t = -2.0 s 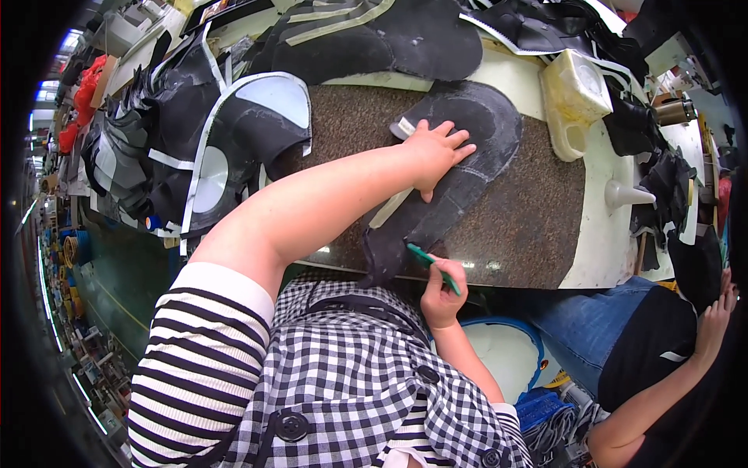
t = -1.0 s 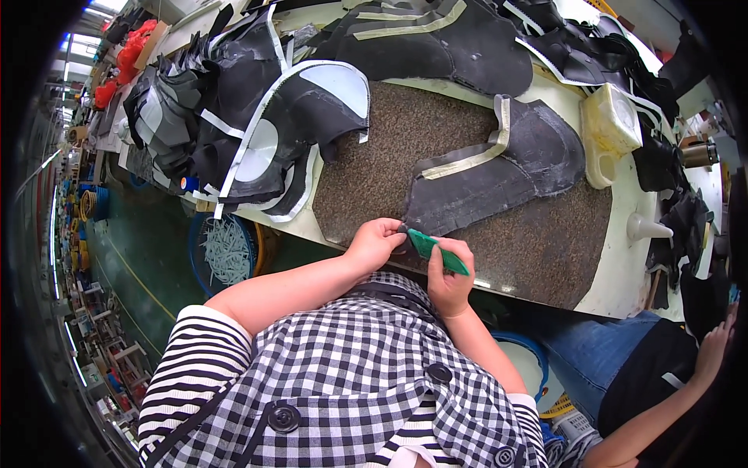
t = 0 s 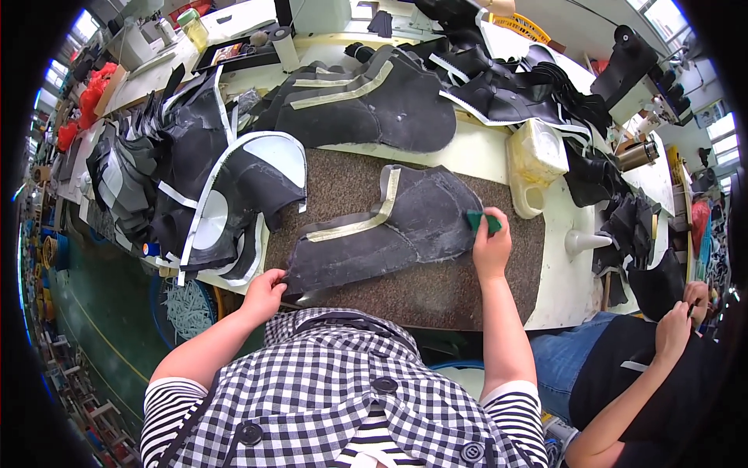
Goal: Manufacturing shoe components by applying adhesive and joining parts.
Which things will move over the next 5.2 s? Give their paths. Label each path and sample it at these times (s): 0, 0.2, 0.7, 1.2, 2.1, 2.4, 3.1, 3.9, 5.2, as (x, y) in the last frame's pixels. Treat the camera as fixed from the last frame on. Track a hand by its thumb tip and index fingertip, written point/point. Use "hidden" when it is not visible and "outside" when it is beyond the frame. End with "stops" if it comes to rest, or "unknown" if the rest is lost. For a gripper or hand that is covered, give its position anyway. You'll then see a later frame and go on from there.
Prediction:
green glue brush: (482, 221) (473, 201) (514, 204) (509, 247) (475, 227) (470, 225) (474, 243) (495, 207) (418, 219)
glue-streaked black boot panel with beige tape: (390, 235) (386, 233) (376, 195) outside (211, 3) (188, 16) (205, 71) stops
black boot panel with beige tape: (369, 112) (369, 112) (369, 112) (369, 112) (369, 112) (369, 112) (368, 114) (412, 133) (405, 241)
left hand: (284, 286)/(286, 276) (283, 285)/(285, 274) (292, 148)/(315, 137) unknown
right hand: (478, 220)/(484, 211) (471, 197)/(477, 186) (522, 202)/(529, 199) (518, 247)/(525, 243) (483, 226)/(492, 222) (478, 224)/(486, 219) (482, 242)/(490, 238) (495, 207)/(495, 193) (435, 219)/(421, 195)

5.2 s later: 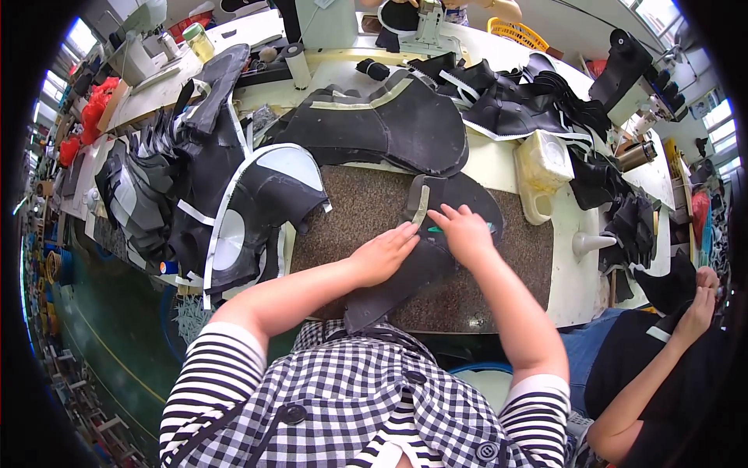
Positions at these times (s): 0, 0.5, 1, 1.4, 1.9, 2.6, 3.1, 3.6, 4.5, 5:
green glue brush: (436, 230) (426, 240) (571, 233) (554, 207) (561, 236) (432, 191) (440, 213) (439, 208) (431, 273) (422, 290)
black boot panel with beige tape: (423, 252) (422, 268) (425, 248) (427, 238) (448, 252) (446, 255) (441, 254) (443, 254) (460, 245) (463, 245)
left hand: (401, 260)/(416, 235) (404, 246)/(408, 223) (403, 233)/(406, 207) (409, 216)/(412, 185) (414, 220)/(405, 190) (405, 196)/(403, 195) (409, 190)/(407, 189) (420, 185)/(422, 183) (438, 180)/(439, 178) (439, 183)/(439, 180)
right hand: (452, 229)/(439, 207) (431, 245)/(438, 223) (578, 224)/(576, 222) (556, 206)/(561, 201) (565, 233)/(568, 228) (439, 191)/(440, 183) (446, 211)/(450, 198) (445, 212)/(450, 202) (435, 278)/(441, 269) (431, 287)/(437, 278)

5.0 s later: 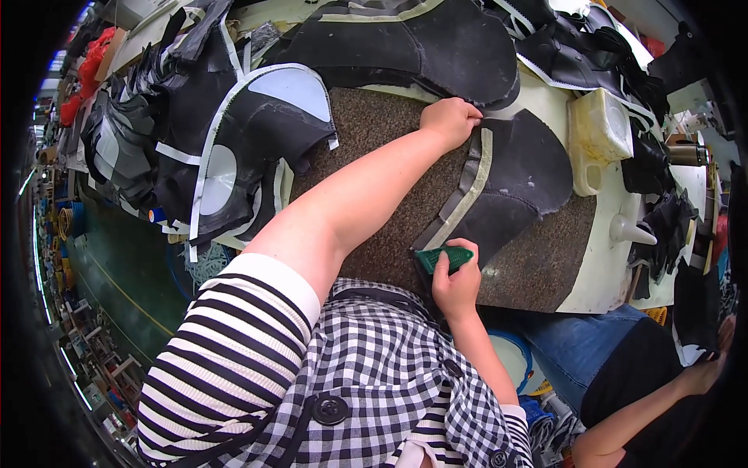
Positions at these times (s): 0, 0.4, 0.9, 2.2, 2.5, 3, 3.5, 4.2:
green glue brush: (443, 259) (520, 163) (501, 148) (606, 180) (613, 181) stops
black boot panel with beige tape: (496, 201) (490, 210) (486, 201) (466, 172) (466, 172) (465, 179) (437, 259) (191, 179)
left hand: (478, 122)/(477, 118) (469, 128)/(467, 123) (465, 124)/(465, 126) (359, 223)/(342, 194) (334, 234)/(324, 209) (338, 234)/(331, 209) (344, 236)/(339, 218) (218, 299)/(226, 305)
right hand: (453, 250)/(462, 240) (513, 167)/(520, 158) (502, 151)/(510, 140) (609, 173)/(617, 179) (621, 183)/(622, 182) (501, 184)/(505, 181) (493, 209)/(493, 182) (202, 164)/(233, 132)

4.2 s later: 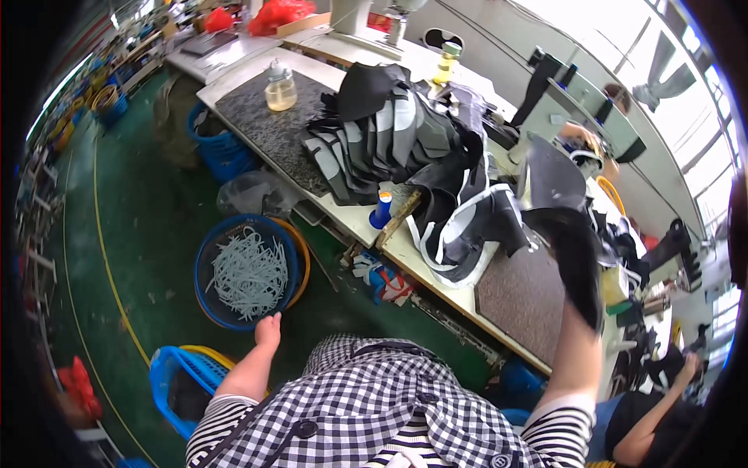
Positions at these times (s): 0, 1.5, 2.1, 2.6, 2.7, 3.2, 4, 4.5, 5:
black boot panel with beige tape: (563, 222) (542, 354) (559, 317) (544, 318) (526, 342) (529, 346) (534, 322) (514, 299) (523, 318)
left hand: (281, 316)/(279, 327) (459, 174)/(462, 171) (389, 265)/(382, 278) (396, 316)/(377, 333) (396, 318)/(376, 335) (400, 333)/(383, 350) (395, 323)/(380, 340) (473, 349)/(468, 351) (472, 392)/(485, 370)
right hand: (558, 220)/(557, 218) (572, 342)/(564, 336) (583, 311)/(580, 303) (546, 318)/(546, 322) (546, 321)/(545, 324) (566, 328)/(565, 324) (537, 326)/(536, 324) (527, 323)/(505, 313) (517, 330)/(510, 325)

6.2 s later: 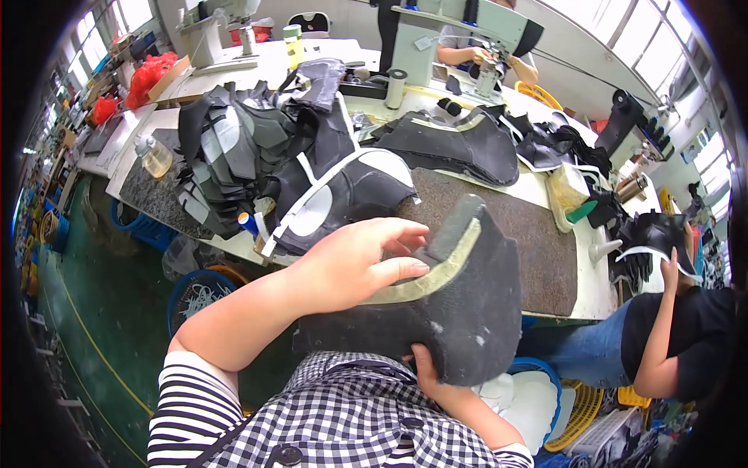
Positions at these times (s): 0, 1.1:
black boot panel with beige tape: (435, 307) (398, 333)
left hand: (409, 265)/(413, 233) (406, 321)/(406, 303)
right hand: (408, 346)/(414, 331) (460, 280)/(454, 283)

